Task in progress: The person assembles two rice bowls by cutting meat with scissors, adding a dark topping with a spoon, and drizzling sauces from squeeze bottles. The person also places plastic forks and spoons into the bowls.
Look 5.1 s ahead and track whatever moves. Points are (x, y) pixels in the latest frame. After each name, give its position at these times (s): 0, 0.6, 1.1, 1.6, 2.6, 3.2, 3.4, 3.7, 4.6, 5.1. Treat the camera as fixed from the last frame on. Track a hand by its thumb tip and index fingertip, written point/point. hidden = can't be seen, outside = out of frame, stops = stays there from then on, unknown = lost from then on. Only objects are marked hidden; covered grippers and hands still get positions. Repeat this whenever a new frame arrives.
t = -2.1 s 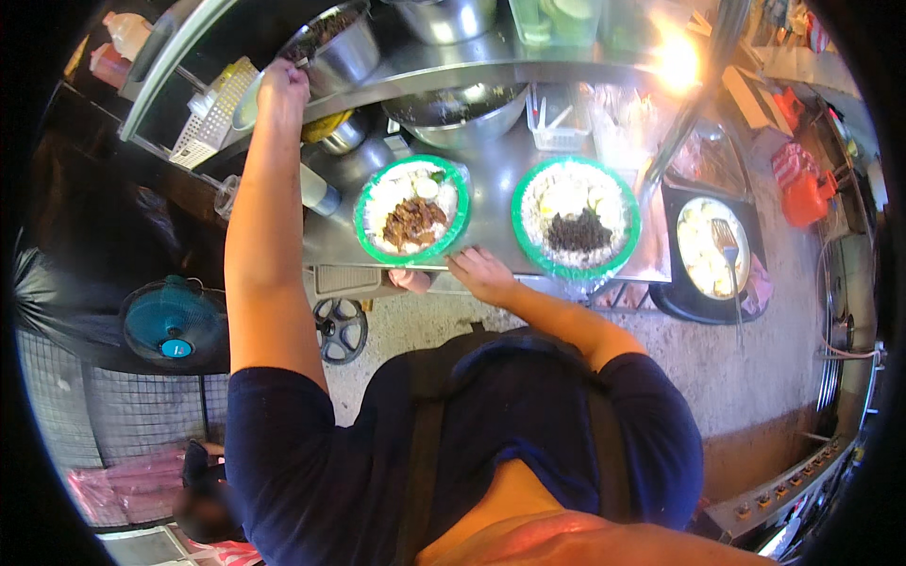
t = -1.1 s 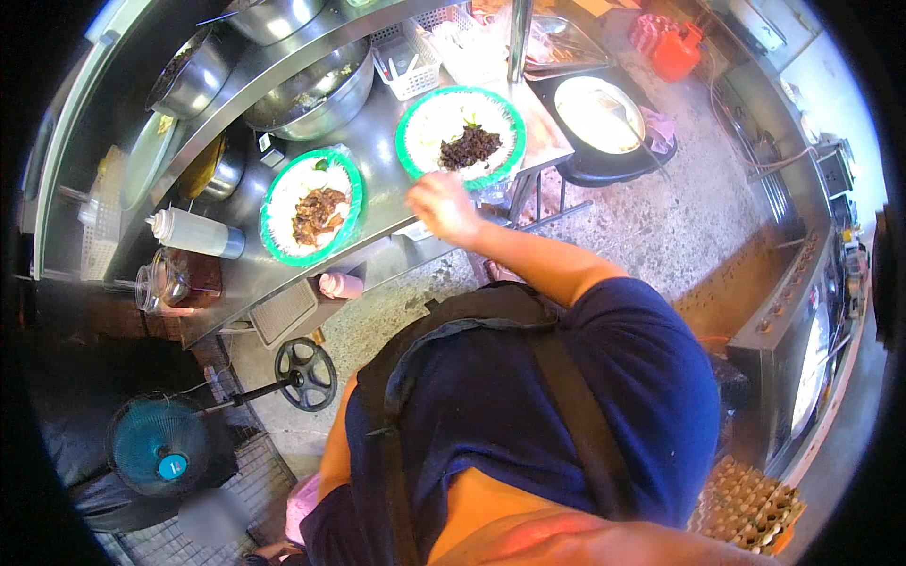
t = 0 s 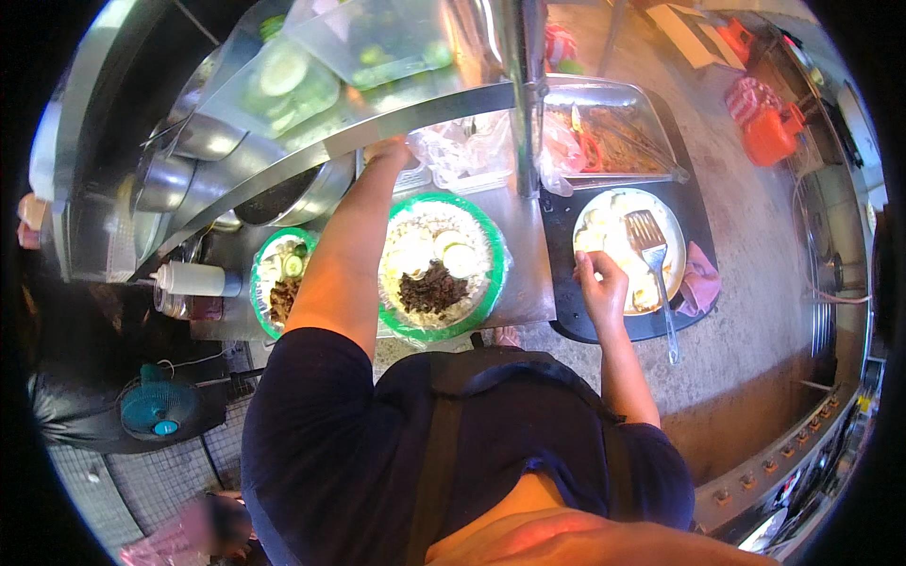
white plastic fork: hidden hidden (463, 290) (542, 275) (521, 292) (538, 305) (543, 303) (548, 300) (423, 312) (396, 333)
white plastic fork: hidden hidden (470, 290) (555, 269) (537, 287) (557, 299) (562, 299) (565, 297) (444, 299) (417, 324)
white plastic spoon: hidden hidden hidden hidden hidden hidden hidden hidden (380, 292) (373, 319)
white plastic spoon: hidden hidden hidden hidden hidden hidden hidden hidden (380, 292) (373, 319)
left hand: (405, 139)/(395, 119) (389, 127)/(380, 119) (450, 269)/(468, 261) (462, 97)/(453, 82) (473, 77)/(459, 64) (478, 78)/(464, 66) (477, 77)/(462, 65) (468, 75)/(454, 65) (376, 315)/(394, 307) (375, 332)/(381, 322)
right hand: (581, 250)/(581, 264) (504, 250)/(501, 258) (473, 222)/(441, 241) (544, 269)/(527, 257) (529, 285)/(506, 271) (544, 298)/(526, 287) (549, 295)/(530, 282) (554, 290)/(533, 283) (426, 284)/(410, 277) (397, 318)/(396, 311)

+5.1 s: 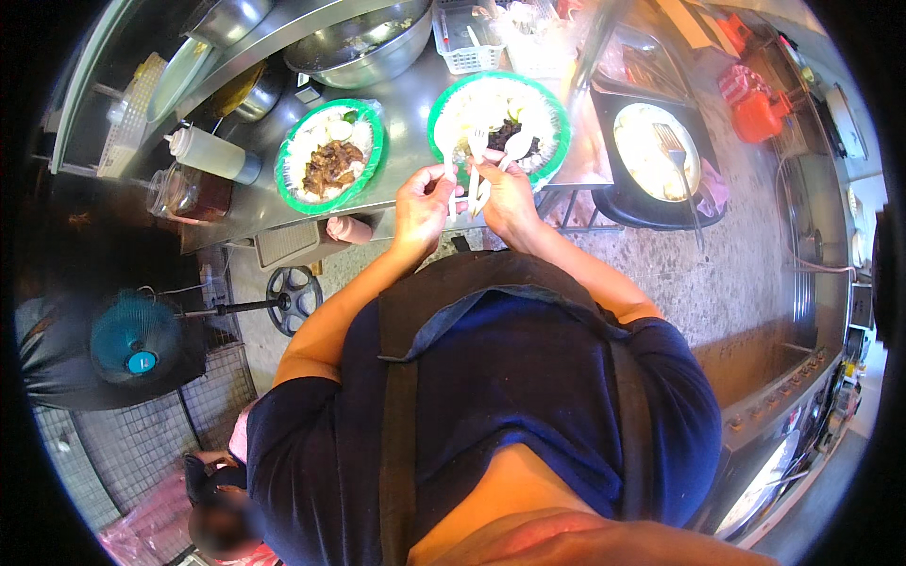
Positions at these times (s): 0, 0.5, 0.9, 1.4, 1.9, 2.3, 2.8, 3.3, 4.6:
white plastic fork: (474, 177) (504, 162) (499, 179) (475, 186) (449, 189) (454, 173) (462, 156) (475, 171) hidden
white plastic fork: (498, 167) (509, 157) (501, 177) (476, 187) (463, 177) (488, 176) (494, 165) (531, 157) (430, 149)
white plastic spoon: (449, 163) (474, 160) (480, 158) (424, 192) (424, 166) (443, 166) (457, 157) (470, 169) hidden
white plastic spoon: (449, 163) (473, 160) (481, 156) (444, 173) (419, 161) (484, 171) (491, 157) (530, 144) (375, 170)
left hand: (451, 175)/(455, 170) (475, 178)/(476, 173) (470, 185)/(478, 178) (426, 215)/(431, 209) (428, 190)/(431, 186) (442, 184)/(447, 179) (454, 178)/(453, 167) (456, 164)/(451, 166) (397, 184)/(397, 182)
right hand: (479, 159)/(477, 154) (482, 163)/(478, 162) (481, 180)/(477, 183) (454, 222)/(449, 207) (446, 214)/(436, 187) (455, 191)/(452, 194) (475, 184)/(471, 183) (524, 153)/(529, 134) (421, 158)/(411, 156)

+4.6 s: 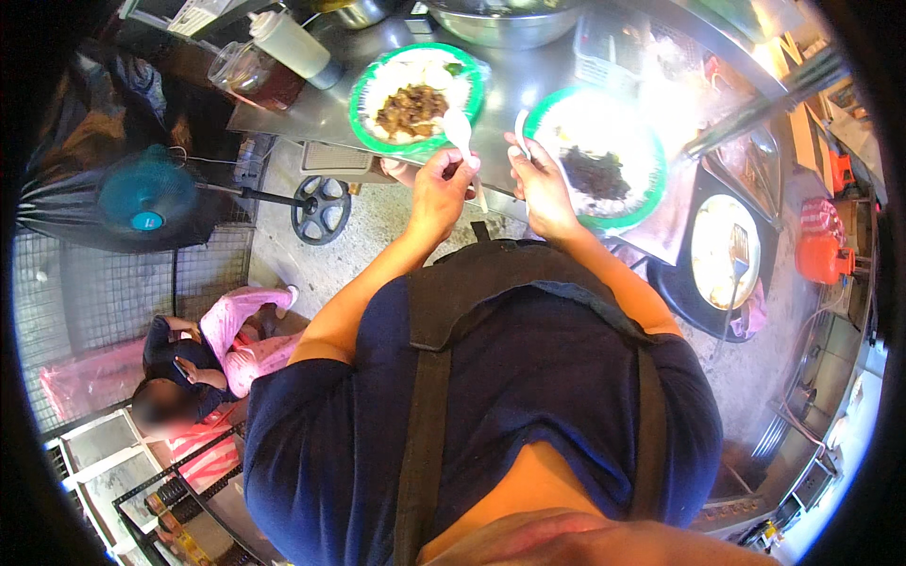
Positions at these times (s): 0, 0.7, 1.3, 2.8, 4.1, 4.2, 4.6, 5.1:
white plastic fork: (525, 144) (356, 170) (383, 117) (400, 121) stops
white plastic spoon: (460, 139) (346, 159) (376, 110) (389, 117) stops
small yellow sauce cup: hidden hidden hidden outside outside outside (205, 69) (251, 87)
small yellow sauce cup: hidden hidden hidden outside outside outside (205, 71) (252, 90)
small yellow sauce cup: hidden hidden hidden hidden outside (241, 71) stops
left hand: (476, 163)/(477, 160) (348, 179)/(349, 161) (379, 113)/(376, 112) outside outside outside (211, 66)/(202, 63) (259, 104)/(247, 75)
right hand: (513, 150)/(503, 141) (351, 167)/(348, 155) (398, 131)/(399, 116) (348, 102)/(352, 95) (275, 24)/(282, 26) (266, 3)/(270, 11) (261, 54)/(265, 49) (255, 69)/(255, 73)

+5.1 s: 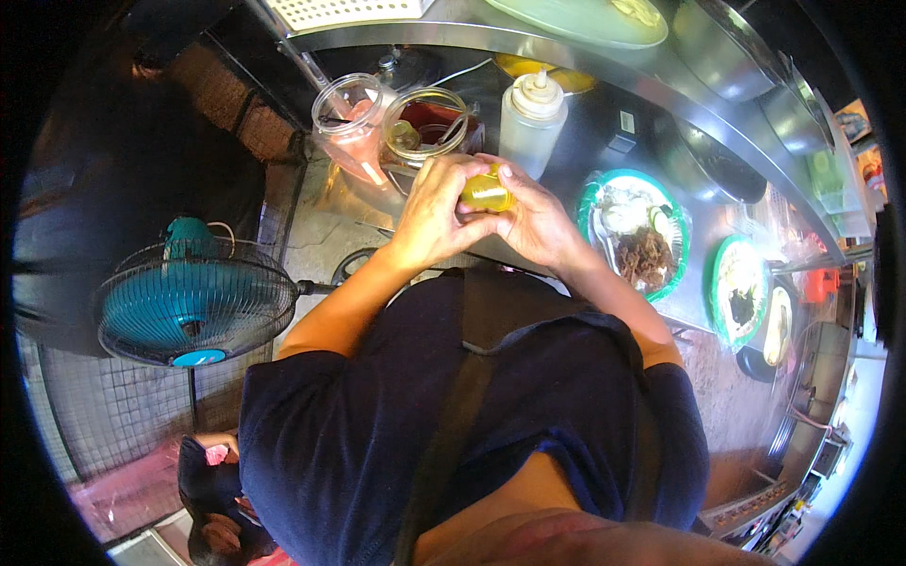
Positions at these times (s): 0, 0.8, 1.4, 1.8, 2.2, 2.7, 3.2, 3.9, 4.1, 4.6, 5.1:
translucent squeeze bottle of dark sauce: (531, 127) (575, 148) (678, 258) (718, 264) (691, 246) (615, 202) (548, 142) stops
small yellow sauce cup: (486, 190) (649, 286) (688, 311) (678, 309) (670, 295) (678, 265) (646, 245) (647, 251) (651, 204) (640, 190) (657, 204)
small yellow sauce cup: (487, 195) (645, 286) (680, 305) (668, 303) (660, 290) (668, 260) (636, 241) (646, 274) (655, 284) (655, 290) (673, 288)
left hand: (500, 223)/(487, 167) (579, 178)/(546, 113) (630, 228)/(696, 239) (673, 244)/(715, 250) (643, 218)/(690, 224) (563, 189)/(621, 164) (552, 160)/(499, 105) (636, 264)/(641, 228) (642, 214)/(645, 182) (632, 201)/(633, 172) (587, 193)/(576, 157)
right hand: (509, 166)/(476, 161) (669, 280)/(650, 267) (667, 320)/(689, 285) (655, 320)/(678, 282) (646, 307)/(669, 271) (652, 273)/(680, 240) (625, 256)/(646, 226) (629, 278)/(658, 257) (643, 288)/(668, 278) (648, 294)/(664, 286) (663, 294)/(681, 278)

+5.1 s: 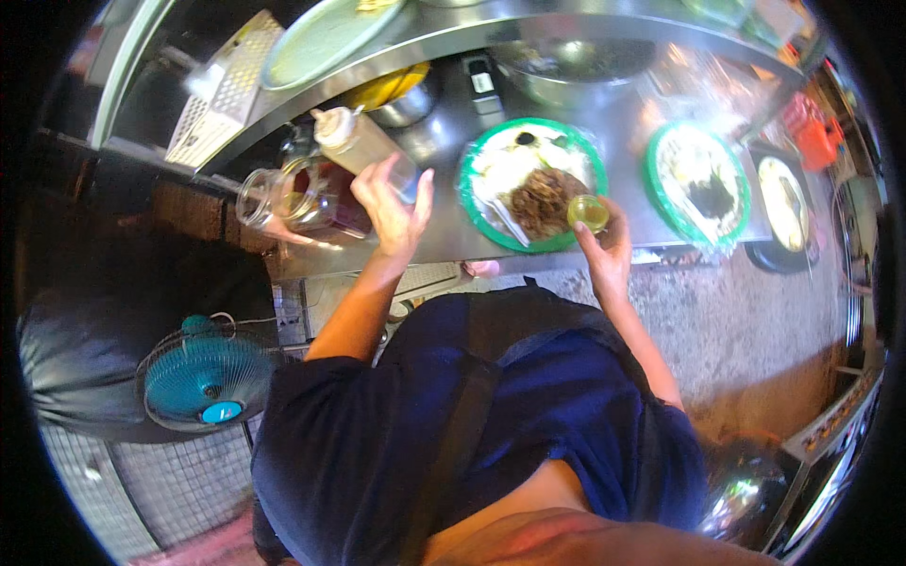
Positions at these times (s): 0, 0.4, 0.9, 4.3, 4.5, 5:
translucent squeeze bottle of dark sauce: (362, 150) (376, 144) (323, 155) hidden hidden hidden
small yellow sauce cup: (587, 214) (510, 177) (546, 213) (505, 220) (525, 237) (551, 347)
left hand: (429, 175)/(389, 155) (414, 154)/(346, 133) (350, 163)/(298, 119) (291, 211)/(291, 191) (277, 196)/(274, 178) (294, 187)/(284, 183)
right hand: (575, 225)/(596, 198) (499, 201)/(515, 159) (539, 230)/(556, 194) (499, 237)/(512, 198) (522, 256)/(533, 216) (538, 358)/(561, 329)

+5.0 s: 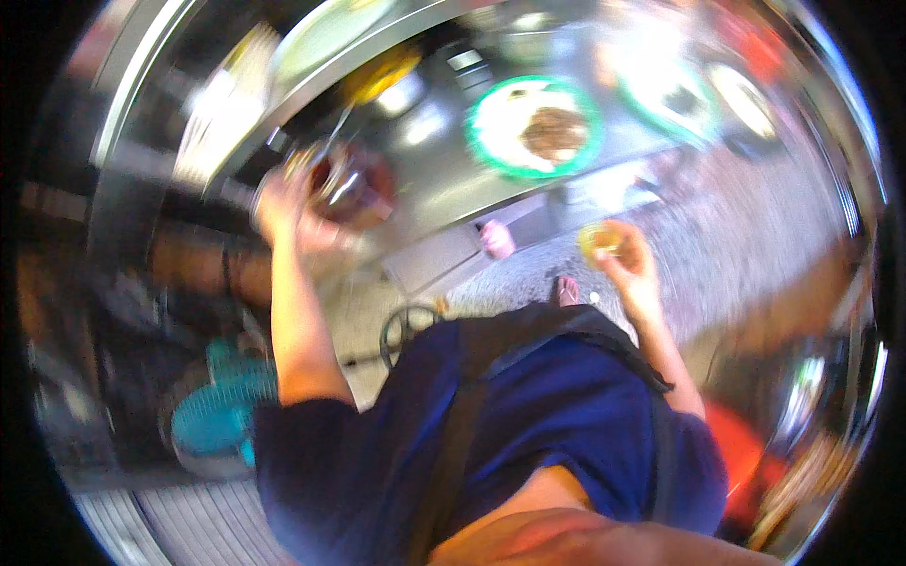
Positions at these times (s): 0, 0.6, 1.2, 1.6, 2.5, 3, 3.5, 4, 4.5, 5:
small yellow sauce cup: (600, 242) (718, 371) (740, 478) (764, 419) (536, 195) (357, 117) (277, 168) (269, 171) (286, 155) (384, 126)
small yellow sauce cup: (297, 163) (557, 107) hidden hidden hidden hidden hidden hidden hidden hidden
small black spoon: hidden hidden hidden hidden hidden hidden (262, 213) (243, 181) (246, 199) hidden
left hand: (309, 176)/(297, 178) (545, 123)/(550, 93) (802, 389)/(821, 391) (671, 343)/(675, 333) (284, 202)/(285, 200) (283, 213)/(284, 209) (256, 248)/(252, 242) (236, 219)/(231, 205) (238, 236)/(236, 224) (270, 181)/(263, 175)
right hand: (593, 254)/(603, 224) (708, 378)/(725, 358) (735, 480)/(743, 476) (757, 425)/(772, 410) (534, 214)/(532, 176) (362, 124)/(357, 108) (278, 174)/(289, 169) (270, 182)/(275, 176) (291, 160)/(292, 157) (383, 139)/(390, 113)

